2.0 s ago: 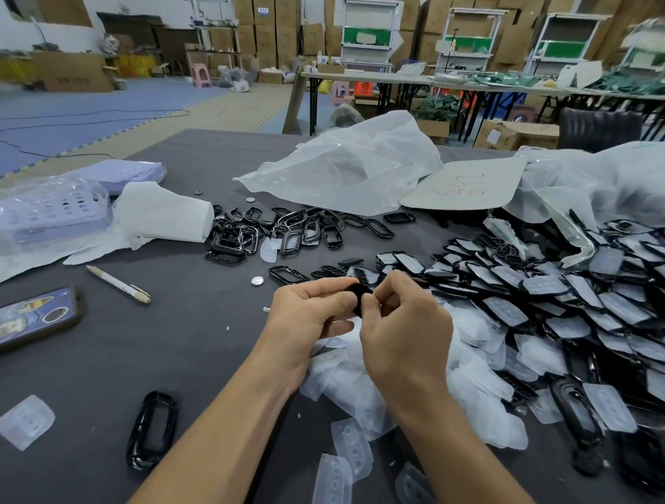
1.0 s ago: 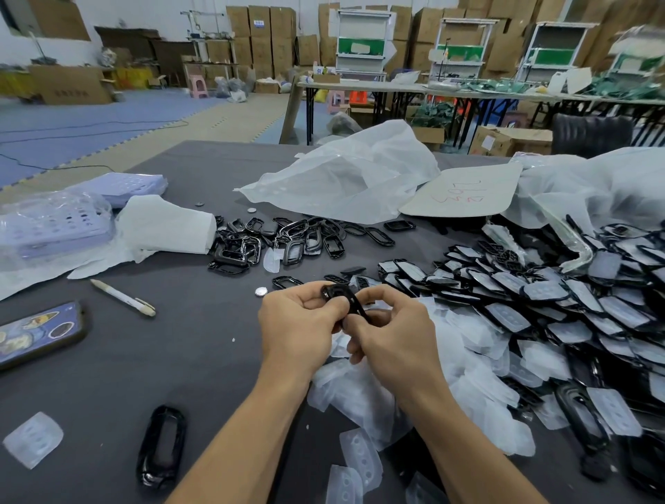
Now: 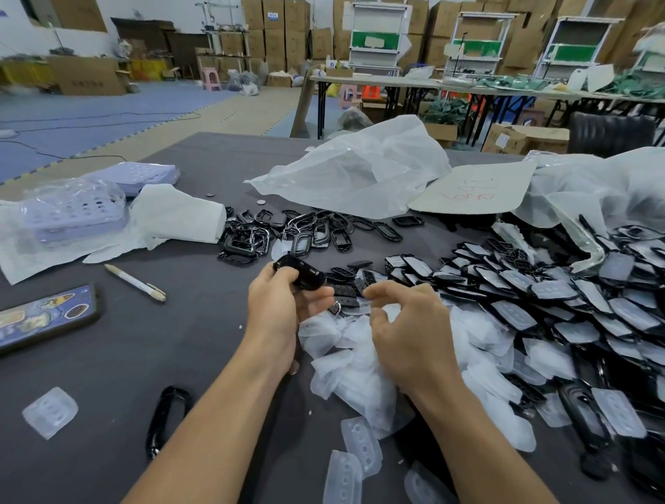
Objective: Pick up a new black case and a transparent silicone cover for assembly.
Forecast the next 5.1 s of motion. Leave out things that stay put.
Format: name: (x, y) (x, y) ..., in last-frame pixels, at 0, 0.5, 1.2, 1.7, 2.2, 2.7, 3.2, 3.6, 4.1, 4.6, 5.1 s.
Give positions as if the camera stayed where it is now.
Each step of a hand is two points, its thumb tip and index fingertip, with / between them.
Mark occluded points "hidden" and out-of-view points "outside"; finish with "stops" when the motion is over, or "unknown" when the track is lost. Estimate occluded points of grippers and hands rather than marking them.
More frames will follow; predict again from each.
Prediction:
black key fob case: (301, 272) (301, 271) (309, 280) (317, 288) (334, 295) (355, 312) (365, 309) (364, 312) (363, 302) stops
transparent silicone cover: hidden hidden (344, 328) (349, 293) (359, 302) (356, 308) (364, 304) (363, 308) (360, 298) stops
left hand: (295, 276)/(304, 273) (308, 278)/(308, 270) (314, 270)/(320, 264) (323, 277)/(324, 271) (321, 275)/(347, 283) (347, 291)/(360, 282) (355, 293)/(364, 282) (358, 311)/(372, 289) (355, 298)/(354, 282) (347, 288)/(346, 282) (351, 287)/(357, 279)
right hand: (372, 305)/(360, 288) (317, 336)/(312, 322) (328, 318)/(322, 317) (357, 294)/(356, 286) (366, 291)/(360, 278) (355, 292)/(363, 301) (364, 287)/(372, 298) (363, 291)/(375, 302) (371, 300)/(374, 298) (365, 297)/(366, 287) (368, 296)/(359, 289)

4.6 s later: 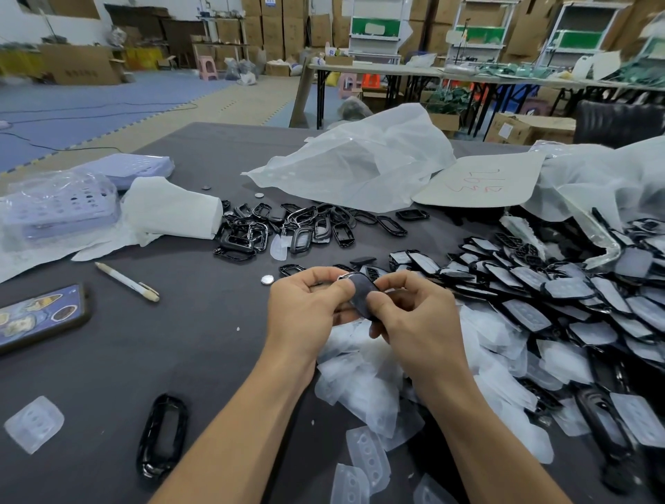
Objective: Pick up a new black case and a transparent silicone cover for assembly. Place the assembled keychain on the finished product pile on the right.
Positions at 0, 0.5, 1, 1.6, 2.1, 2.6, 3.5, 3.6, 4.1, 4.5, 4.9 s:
left hand: (350, 288)/(349, 281) (354, 286)/(361, 278) (354, 289)/(362, 283) (348, 283)/(352, 278) (356, 284)/(362, 278) (349, 295)/(365, 286) (341, 304)/(362, 288) (347, 298)/(365, 287) (315, 281)/(332, 277) (310, 289)/(314, 264) (294, 278)/(292, 263)
right hand: (369, 296)/(370, 287) (372, 296)/(363, 289) (373, 289)/(363, 289) (374, 305)/(364, 276) (378, 290)/(370, 283) (382, 293)/(375, 282) (366, 316)/(362, 280) (371, 316)/(364, 281) (455, 296)/(477, 243) (379, 282)/(359, 266) (343, 246)/(343, 236)

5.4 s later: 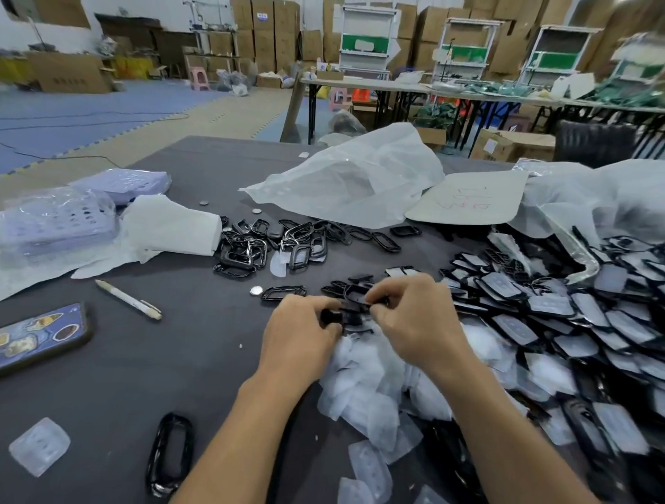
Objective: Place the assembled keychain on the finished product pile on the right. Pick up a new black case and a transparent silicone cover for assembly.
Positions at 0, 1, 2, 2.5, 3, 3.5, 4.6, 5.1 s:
black key fob shell with grey face: (330, 317) (352, 346) (314, 273) (321, 251) stops
black key fob case: hidden hidden hidden hidden (306, 271) (351, 308) (359, 309) (363, 306)
black button insert: (364, 299) (384, 309) (367, 334) (367, 336) (371, 324) (368, 315) (366, 310) (402, 294)
left hand: (337, 324)/(342, 302) (346, 314)/(338, 298) (311, 275)/(296, 268) (302, 267)/(309, 250) (293, 280)/(297, 273) (328, 318)/(333, 297) (341, 323)/(348, 299) (342, 320)/(348, 300)
right hand: (375, 306)/(363, 303) (393, 318)/(393, 302) (371, 326)/(368, 323) (370, 328)/(368, 324) (382, 325)/(370, 314) (378, 311)/(378, 311) (380, 300)/(382, 319) (416, 291)/(410, 297)

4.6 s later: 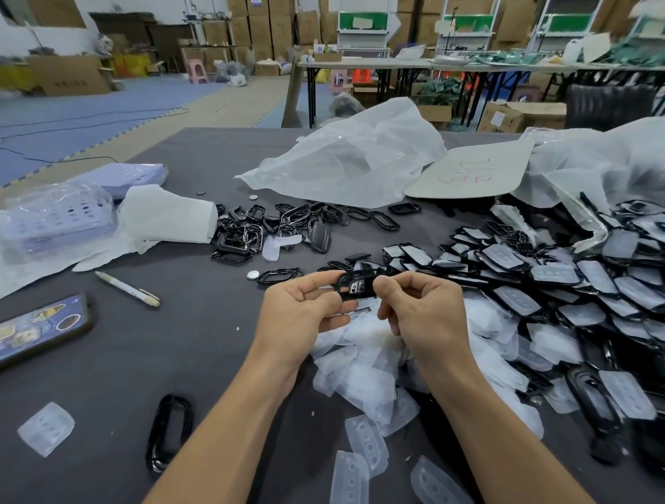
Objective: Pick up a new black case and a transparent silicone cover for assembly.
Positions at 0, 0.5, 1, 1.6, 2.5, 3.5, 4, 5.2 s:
black key fob case: (353, 286) (358, 283) (358, 301) (359, 303) (368, 302) (271, 272) (281, 282) (325, 289)
black button insert: (359, 286) (395, 268) (363, 302) (358, 287) hidden hidden hidden hidden
left hand: (336, 300)/(342, 277) (337, 298)/(342, 277) (342, 313)/(363, 295) (330, 303)/(350, 288) (356, 304)/(365, 289) (267, 274)/(277, 262) (277, 270)/(289, 268) (326, 280)/(339, 269)
right hand: (373, 275)/(375, 293) (409, 264)/(403, 270) (369, 305)/(365, 307) (375, 284)/(360, 279) (364, 291)/(384, 279) (331, 319)/(324, 305) (334, 318)/(330, 322) (368, 285)/(361, 288)

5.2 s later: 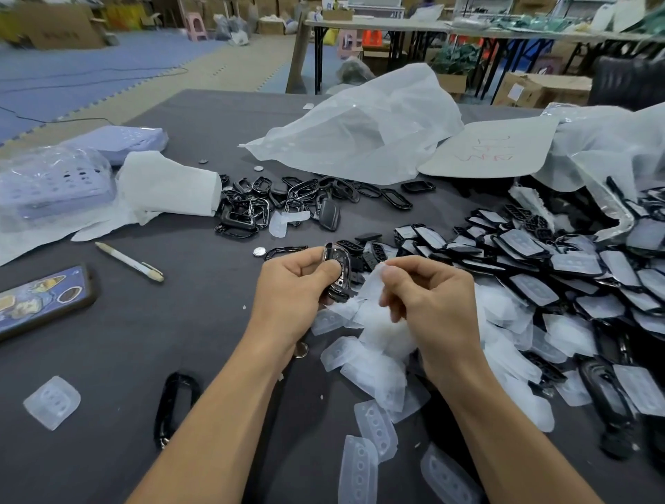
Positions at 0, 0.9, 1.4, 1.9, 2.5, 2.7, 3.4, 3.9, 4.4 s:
black key fob case: (337, 272) (373, 291) (374, 295) (359, 276) (359, 276) (358, 275) (363, 279) (365, 285) (369, 281)
transparent silicone cover: (372, 285) (372, 289) (371, 289) (358, 271) (358, 273) (357, 271) (362, 278) (364, 285) (367, 281)
left hand: (338, 262)/(352, 252) (368, 290)/(384, 282) (371, 300)/(389, 286) (361, 287)/(371, 269) (353, 271)/(365, 279) (358, 281)/(368, 270) (350, 277)/(353, 262) (350, 273)/(357, 265) (355, 273)/(366, 269)
right hand: (382, 270)/(376, 273) (367, 271)/(375, 278) (370, 271)/(387, 287) (366, 280)/(372, 282) (368, 280)/(369, 286) (367, 280)/(369, 287) (371, 278)/(369, 285) (378, 267)/(369, 287) (377, 279)/(373, 269)

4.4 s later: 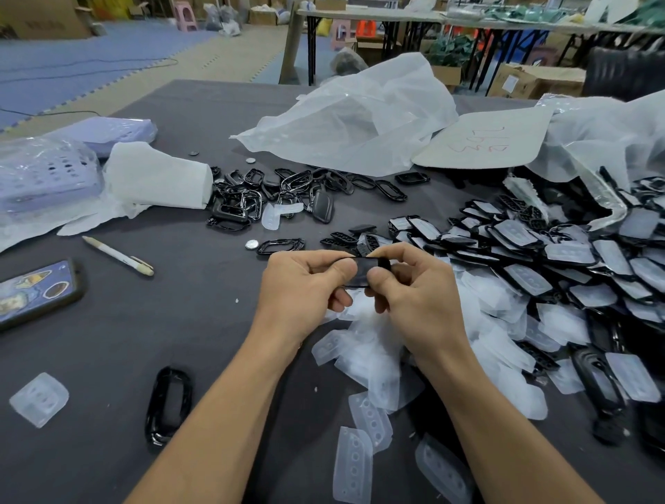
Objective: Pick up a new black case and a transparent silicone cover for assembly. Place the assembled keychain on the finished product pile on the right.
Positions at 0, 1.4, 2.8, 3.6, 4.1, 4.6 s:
black key fob case: (364, 272) (356, 269) (442, 237) hidden hidden hidden
transparent silicone cover: (362, 272) (355, 269) (440, 236) hidden hidden hidden
black key fob case: (281, 246) (281, 246) (281, 246) (289, 235) (305, 238) (326, 269)
left hand: (349, 265)/(360, 261) (338, 275)/(345, 264) (319, 260)/(324, 247) (279, 235)/(293, 245) (297, 232)/(300, 233) (322, 259)/(321, 240)
right hand: (371, 271)/(368, 260) (378, 264)/(373, 260) (441, 254)/(464, 212) (382, 227)/(358, 214) (373, 223)/(364, 219) (353, 250)/(352, 243)

